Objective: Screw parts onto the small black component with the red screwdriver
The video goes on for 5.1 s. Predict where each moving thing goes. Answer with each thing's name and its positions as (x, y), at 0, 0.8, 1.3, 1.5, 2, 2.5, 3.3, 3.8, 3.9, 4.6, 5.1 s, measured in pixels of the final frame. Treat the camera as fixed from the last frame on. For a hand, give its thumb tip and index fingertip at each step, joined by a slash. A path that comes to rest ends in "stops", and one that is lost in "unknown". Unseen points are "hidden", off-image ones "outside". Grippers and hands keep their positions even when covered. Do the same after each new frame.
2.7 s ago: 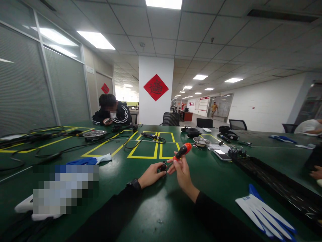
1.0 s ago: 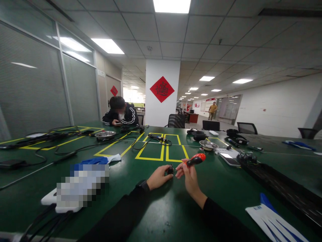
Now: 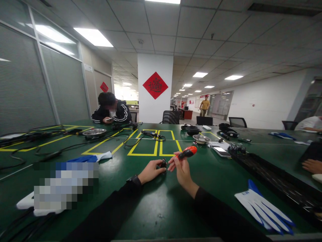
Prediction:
red and black screwdriver: (184, 155) (183, 153) (179, 156) (178, 150) (179, 151) (184, 152) (182, 153) (183, 153) (183, 153) (185, 153) (186, 155)
right hand: (176, 158)/(175, 155) (174, 158)/(176, 153) (170, 157)/(172, 155) (174, 154)/(174, 148) (175, 156)/(174, 150) (176, 156)/(175, 155) (176, 158)/(175, 153) (177, 158)/(176, 153) (177, 158)/(176, 153) (178, 156)/(179, 153) (178, 155)/(178, 157)

